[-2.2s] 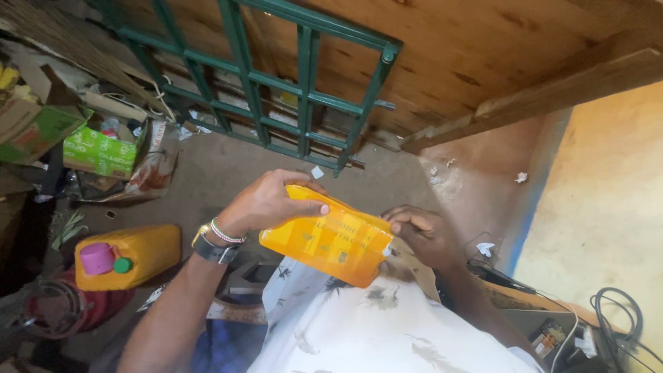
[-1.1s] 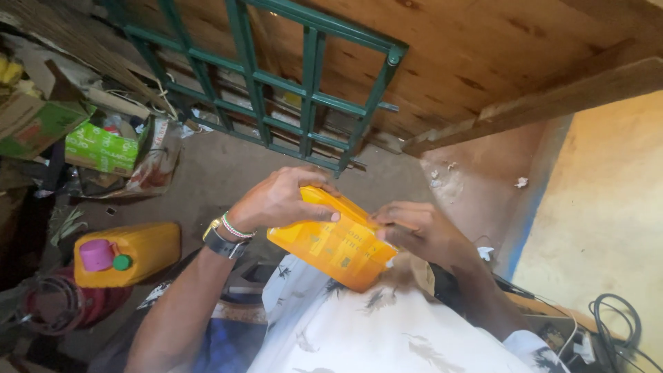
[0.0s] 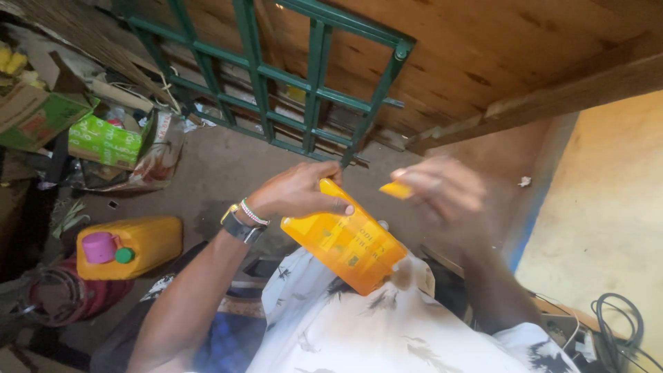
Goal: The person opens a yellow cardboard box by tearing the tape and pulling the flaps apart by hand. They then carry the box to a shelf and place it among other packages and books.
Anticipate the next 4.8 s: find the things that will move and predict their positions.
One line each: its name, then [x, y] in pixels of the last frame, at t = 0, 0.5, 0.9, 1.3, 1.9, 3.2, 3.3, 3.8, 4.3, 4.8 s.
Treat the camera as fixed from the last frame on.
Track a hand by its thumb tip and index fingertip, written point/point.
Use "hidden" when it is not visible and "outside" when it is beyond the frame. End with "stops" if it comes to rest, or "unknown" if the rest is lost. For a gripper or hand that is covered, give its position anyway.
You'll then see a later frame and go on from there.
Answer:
yellow taped cardboard box: [345, 239] [343, 238] [350, 233] [354, 231] [356, 230] [353, 232] [355, 231] [352, 230] stops
yellow tape strip: [397, 190] [360, 220] [382, 209] [388, 211] [391, 212] [392, 216] [391, 214] [392, 211] hidden hidden
left hand: [352, 209]/[338, 190] [358, 199]/[341, 186] [363, 196]/[347, 183] [367, 197]/[352, 184] [372, 197]/[365, 186] [375, 208]/[369, 186] [374, 214]/[369, 189] [360, 214]/[359, 185] [357, 221]/[362, 190] [351, 222]/[354, 190]
right hand: [405, 194]/[394, 178] [371, 206]/[362, 197] [395, 197]/[394, 183] [395, 204]/[400, 197] [384, 227]/[383, 217] [398, 229]/[374, 224] [400, 224]/[374, 223] [415, 213]/[414, 206] [379, 213]/[382, 209] [408, 192]/[401, 176]

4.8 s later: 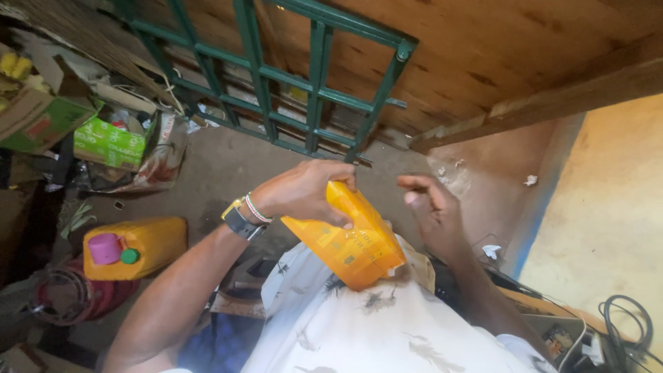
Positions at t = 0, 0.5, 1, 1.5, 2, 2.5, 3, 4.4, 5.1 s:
yellow taped cardboard box: [348, 238] [346, 243] [340, 244] [351, 240] [335, 240] [328, 240] [319, 238] [387, 219] [353, 211]
left hand: [350, 227]/[353, 194] [346, 229]/[353, 198] [354, 233]/[357, 201] [342, 255]/[349, 214] [320, 258]/[327, 216] [304, 260]/[311, 216] [305, 252]/[309, 207] [333, 229]/[326, 168] [364, 253]/[329, 169]
right hand: [408, 195]/[401, 179] [358, 254]/[371, 183] [337, 273]/[353, 181] [364, 235]/[360, 198] [368, 211]/[356, 203] [354, 216]/[351, 212] [372, 202]/[358, 202] [438, 238]/[442, 172] [367, 262]/[361, 166]

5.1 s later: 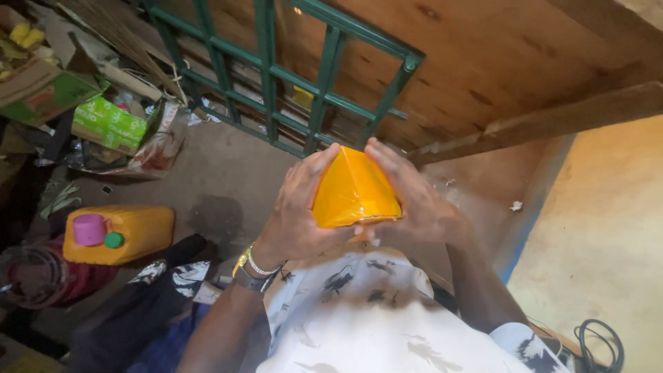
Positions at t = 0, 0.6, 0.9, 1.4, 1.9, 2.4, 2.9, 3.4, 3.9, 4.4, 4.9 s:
yellow taped cardboard box: [355, 191] [307, 166] [286, 171] [298, 182] [307, 177] [319, 216] [339, 221] [341, 222] [348, 217] [329, 212] [275, 211]
yellow tape strip: hidden hidden hidden hidden [315, 148] [321, 157] [355, 138] [346, 145] [328, 144] [346, 129] [279, 136]
left hand: [363, 230]/[338, 147] [326, 202]/[288, 138] [312, 202]/[274, 141] [316, 194]/[287, 139] [321, 180]/[295, 130] [314, 201]/[312, 156] [348, 215]/[345, 155] [355, 214]/[336, 145] [345, 183]/[354, 155] [308, 172]/[310, 152] [234, 164]/[264, 159]
right hand: [362, 244]/[366, 151] [326, 199]/[340, 133] [309, 180]/[311, 178] [317, 153]/[327, 160] [338, 155]/[342, 147] [332, 150]/[338, 160] [340, 106]/[345, 114] [337, 155]/[330, 161] [344, 158]/[313, 148] [371, 126]/[351, 119] [299, 138]/[294, 131]

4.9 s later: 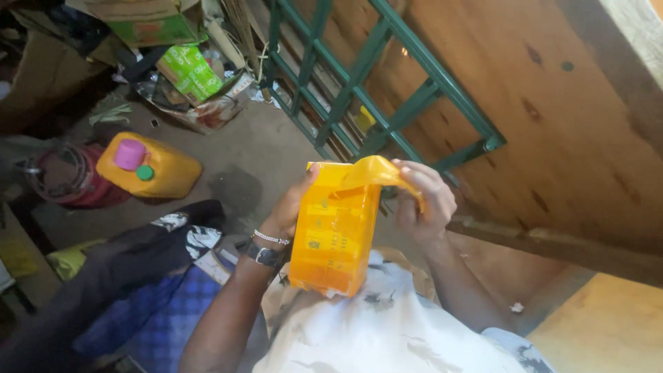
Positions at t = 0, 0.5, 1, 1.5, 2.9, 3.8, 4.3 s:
yellow taped cardboard box: [335, 229] [285, 228] [276, 232] [285, 228] [297, 217] [294, 219] [285, 220]
yellow tape strip: [381, 172] [311, 191] [316, 203] [326, 194] [344, 178] hidden hidden
left hand: [320, 172]/[344, 178] [279, 165]/[301, 167] [293, 190]/[284, 174] [307, 198]/[314, 166] [316, 181]/[321, 155] [301, 159]/[314, 155] [277, 148]/[302, 158]
right hand: [398, 181]/[397, 174] [337, 217]/[319, 198] [317, 230]/[321, 184] [316, 207]/[318, 189] [356, 166]/[356, 171] [331, 170]/[319, 157] [339, 170]/[316, 159]

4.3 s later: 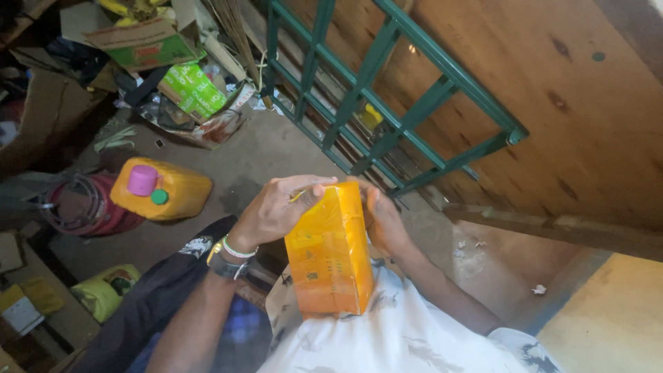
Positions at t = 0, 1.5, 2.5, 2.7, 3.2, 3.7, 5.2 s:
yellow taped cardboard box: [329, 249] [266, 234] [147, 35] [102, 1] outside outside outside
left hand: [321, 183]/[341, 185] [249, 226]/[224, 169] [100, 10]/[79, 24] outside/[69, 9] outside outside outside
right hand: [376, 191]/[347, 179] [291, 200]/[284, 162] [199, 42]/[200, 22] [150, 1]/outside outside outside outside

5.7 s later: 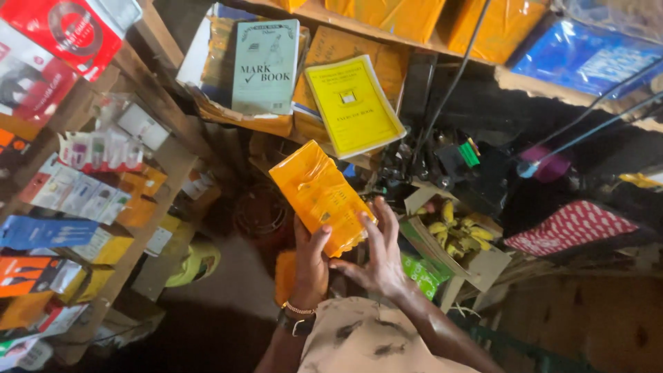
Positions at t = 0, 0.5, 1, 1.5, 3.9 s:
yellow taped cardboard box: [322, 198] [318, 174] [353, 158] [407, 167] hidden
left hand: [332, 220]/[297, 201] [330, 208]/[287, 185] [344, 216]/[301, 163] [365, 207]/[373, 196] outside
right hand: [330, 263]/[362, 212] [323, 235]/[355, 184] [357, 229]/[395, 170] [447, 265]/[485, 157] [502, 198]/[497, 176]

